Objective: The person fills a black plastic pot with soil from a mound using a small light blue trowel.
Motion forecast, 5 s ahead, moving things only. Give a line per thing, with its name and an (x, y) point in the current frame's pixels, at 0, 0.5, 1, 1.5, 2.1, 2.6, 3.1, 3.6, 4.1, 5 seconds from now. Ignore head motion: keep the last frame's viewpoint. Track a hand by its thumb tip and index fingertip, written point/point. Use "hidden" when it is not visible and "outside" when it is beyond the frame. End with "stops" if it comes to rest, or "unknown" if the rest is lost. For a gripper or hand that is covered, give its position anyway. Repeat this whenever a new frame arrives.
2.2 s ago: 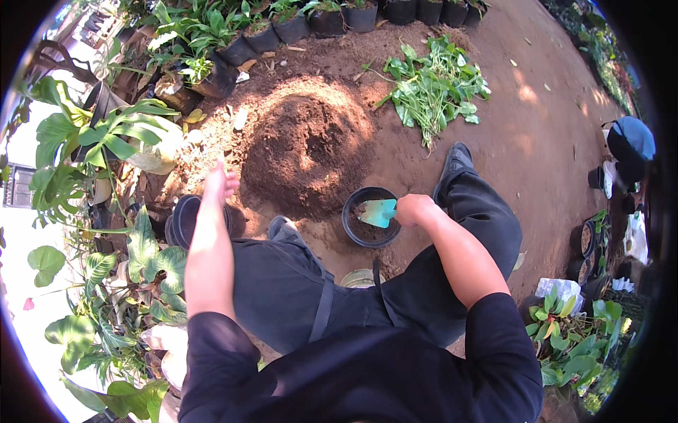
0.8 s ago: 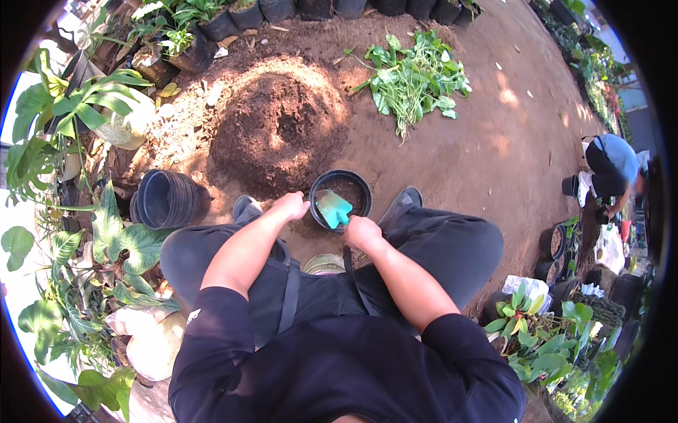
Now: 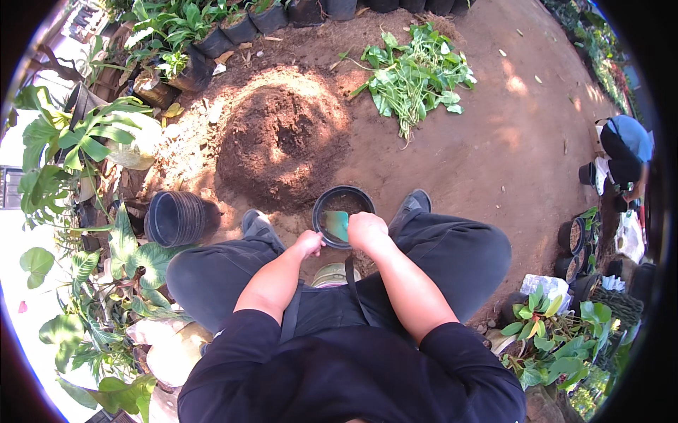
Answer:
light blue trowel: (338, 224) (339, 222) (340, 223) (337, 219) (338, 214) (342, 212) (342, 207) (350, 208) stops
left hand: (322, 233)/(323, 245) (318, 222)/(314, 235) (326, 228)/(328, 241) (319, 222)/(319, 233) (320, 224)/(322, 233) (324, 225)/(324, 236) (321, 225)/(321, 235) (327, 223)/(327, 235) stops
right hand: (357, 235)/(356, 231) (360, 229)/(360, 227) (361, 230)/(361, 228) (357, 226)/(358, 224) (355, 226)/(356, 223) (360, 228)/(361, 225) (359, 221)/(362, 216) (366, 220)/(370, 220) (360, 221)/(363, 215) (364, 218)/(364, 218)

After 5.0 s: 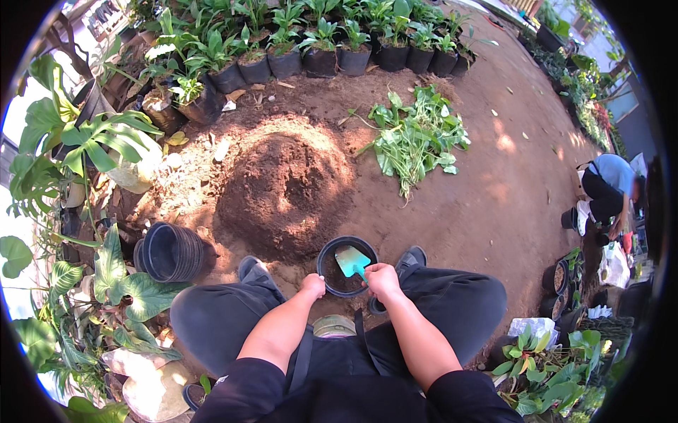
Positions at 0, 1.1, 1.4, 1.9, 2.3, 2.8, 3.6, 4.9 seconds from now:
light blue trowel: (353, 262) (346, 268) (341, 269) (343, 266) (344, 265) (347, 267) (341, 266) (346, 260)
left hand: (324, 276)/(323, 286) (316, 271)/(313, 273) (315, 275)/(315, 279) (325, 279)/(326, 287) (323, 276)/(321, 286) (316, 270)/(315, 278) (326, 280)/(326, 291) (321, 272)/(318, 282)
right hand: (367, 273)/(367, 272) (357, 282)/(361, 280) (354, 284)/(358, 283) (353, 280)/(361, 284) (354, 280)/(361, 282) (359, 282)/(362, 281) (357, 279)/(362, 279) (362, 274)/(366, 276)

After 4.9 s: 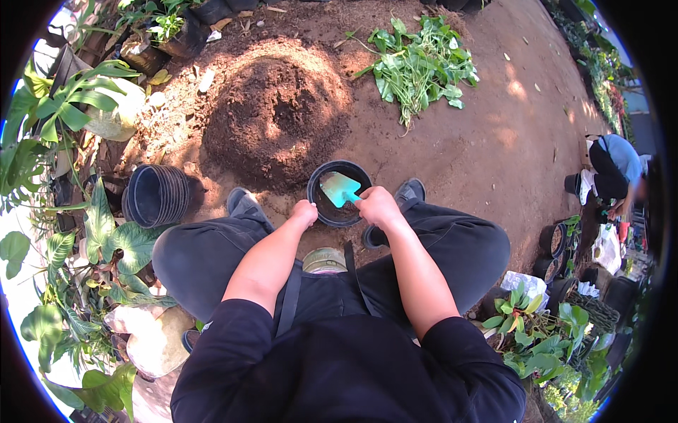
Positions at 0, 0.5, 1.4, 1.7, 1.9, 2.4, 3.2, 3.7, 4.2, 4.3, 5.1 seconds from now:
left hand: (315, 202)/(312, 212) (314, 203)/(313, 216) (314, 207)/(316, 216) (314, 209)/(313, 216) (319, 205)/(316, 216) (316, 208)/(315, 213) (317, 204)/(318, 215) (311, 205)/(312, 216) (314, 210)/(302, 199) (317, 215)/(307, 206) (315, 208)/(308, 201)
right hand: (357, 206)/(361, 208) (363, 199)/(362, 200) (368, 195)/(365, 196) (355, 200)/(356, 200) (355, 202)/(358, 200) (354, 208)/(360, 219) (363, 204)/(366, 204) (348, 203)/(352, 195) (353, 209)/(354, 201) (353, 209)/(354, 200) (354, 211)/(357, 207)

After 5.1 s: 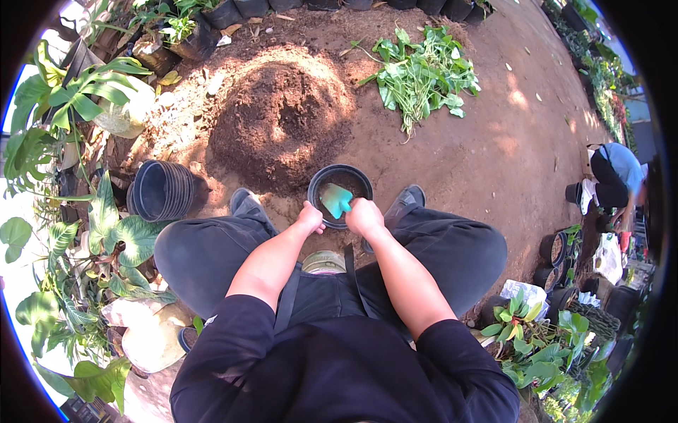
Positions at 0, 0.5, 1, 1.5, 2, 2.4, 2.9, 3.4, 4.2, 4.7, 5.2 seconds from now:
light blue trowel: (337, 200) (340, 193) (344, 193) (351, 191) (346, 196) (335, 198) (345, 196) (342, 194) (344, 189) (348, 189) (353, 193)
left hand: (314, 212)/(307, 206) (314, 213)/(308, 208) (316, 210)/(305, 209) (309, 216)/(309, 219) (315, 223)/(317, 227) (311, 218)/(311, 225) (310, 207)/(309, 220) (313, 212)/(319, 225) (319, 226)/(321, 225) (317, 221)/(322, 228) (312, 206)/(307, 218)
right hand: (350, 214)/(354, 210) (355, 205)/(357, 201) (361, 204)/(358, 203) (367, 203)/(364, 203) (365, 204)/(361, 204) (348, 208)/(352, 206) (360, 207)/(360, 207) (359, 205)/(359, 205) (362, 199)/(360, 198) (367, 198)/(365, 200) (365, 201)/(363, 204)

